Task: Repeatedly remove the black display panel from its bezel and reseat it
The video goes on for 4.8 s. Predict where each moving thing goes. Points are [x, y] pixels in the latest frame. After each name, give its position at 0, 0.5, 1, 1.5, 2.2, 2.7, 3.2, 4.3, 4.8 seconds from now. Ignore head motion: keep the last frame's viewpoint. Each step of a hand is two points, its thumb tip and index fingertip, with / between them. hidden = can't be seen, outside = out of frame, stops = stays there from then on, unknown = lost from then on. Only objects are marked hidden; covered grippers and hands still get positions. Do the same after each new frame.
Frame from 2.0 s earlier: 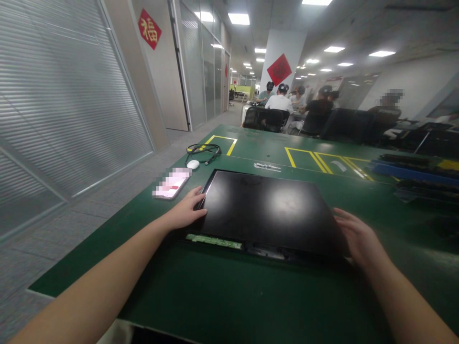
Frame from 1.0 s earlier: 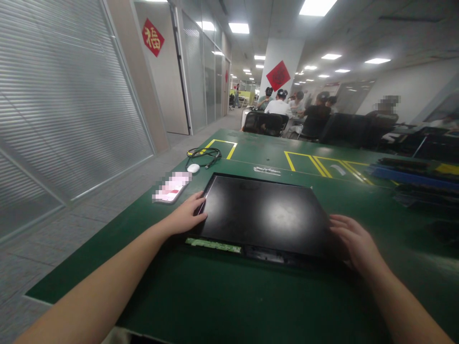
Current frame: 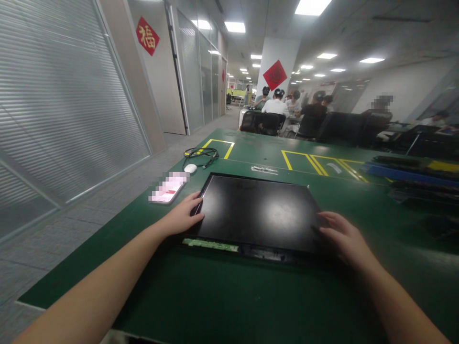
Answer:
left hand: [205, 214]/[205, 200] [205, 214]/[205, 200] [204, 214]/[204, 200] [205, 221]/[208, 203] [198, 234]/[212, 219] [204, 227]/[211, 212] [192, 212]/[203, 199] [195, 208]/[202, 206] [194, 210]/[205, 204]
right hand: [322, 227]/[319, 215] [322, 227]/[318, 214] [311, 231]/[306, 221] [325, 228]/[319, 224] [328, 233]/[319, 225] [323, 255]/[320, 221] [326, 253]/[321, 220] [330, 232]/[320, 224] [329, 233]/[317, 224]

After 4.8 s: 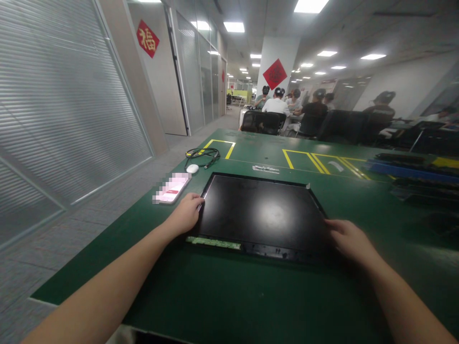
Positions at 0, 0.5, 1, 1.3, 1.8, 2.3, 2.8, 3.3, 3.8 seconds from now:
black display panel: [262, 211] [262, 211] [260, 211] [260, 212] [259, 206] [259, 203] [259, 204] [258, 206] [259, 201]
left hand: [197, 210]/[207, 203] [198, 209]/[207, 203] [196, 208]/[205, 198] [197, 207]/[206, 196] [201, 196]/[201, 186] [202, 199]/[200, 187] [203, 201]/[209, 192] [213, 208]/[214, 199] [209, 197]/[210, 183]

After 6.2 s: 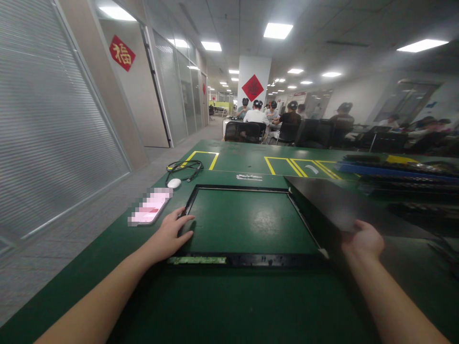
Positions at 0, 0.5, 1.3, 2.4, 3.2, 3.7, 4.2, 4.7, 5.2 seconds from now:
black display panel: [346, 206] [343, 205] [335, 205] hidden [242, 211] [240, 210] [242, 210] [244, 212] [244, 213]
left hand: [192, 231]/[195, 219] [190, 229]/[192, 219] [187, 226]/[191, 219] [168, 199]/[185, 197] [169, 208]/[175, 202] [178, 211]/[187, 196] [186, 214]/[194, 200] [191, 218]/[196, 203] [191, 218]/[197, 205]
right hand: [351, 223]/[362, 223] [348, 222]/[358, 223] [344, 223]/[350, 221] unknown

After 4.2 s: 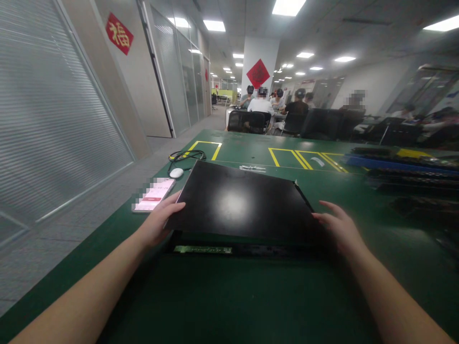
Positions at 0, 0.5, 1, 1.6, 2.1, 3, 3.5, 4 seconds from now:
left hand: [188, 203]/[196, 189] [193, 208]/[198, 193] stops
right hand: [316, 213]/[318, 202] [319, 215]/[320, 204] [316, 216]/[317, 206] [314, 216]/[313, 211] [314, 217]/[312, 213] [314, 218]/[310, 216] stops

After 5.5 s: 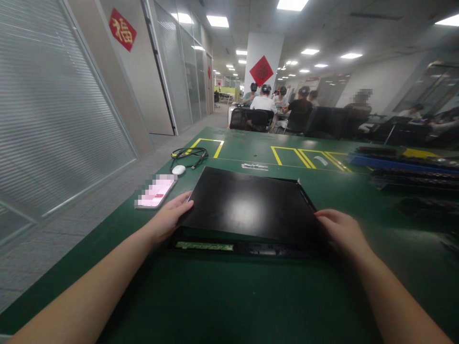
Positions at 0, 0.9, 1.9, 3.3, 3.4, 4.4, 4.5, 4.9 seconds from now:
left hand: [199, 203]/[202, 191] [199, 204]/[201, 191] [199, 202]/[200, 191] [197, 213]/[197, 204] [197, 213]/[197, 204] [194, 234]/[203, 211] stops
right hand: [318, 217]/[315, 217] [316, 221]/[312, 217] [322, 225]/[312, 216] stops

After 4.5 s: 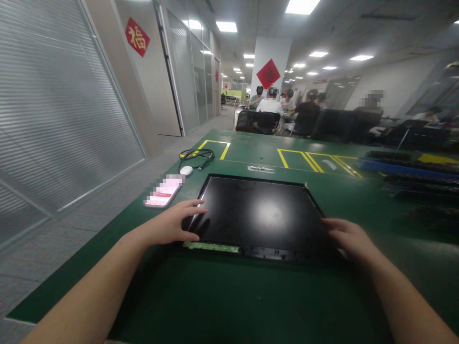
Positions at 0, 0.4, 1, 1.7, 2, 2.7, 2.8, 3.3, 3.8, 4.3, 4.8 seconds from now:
left hand: [199, 237]/[209, 212] [200, 238]/[212, 212] [201, 233]/[209, 216] [198, 212]/[200, 207] [196, 213]/[201, 206] [197, 213]/[202, 205] [197, 213]/[202, 204] [198, 212]/[198, 199] [195, 212]/[201, 201] [196, 204]/[199, 194] [200, 204]/[199, 192]

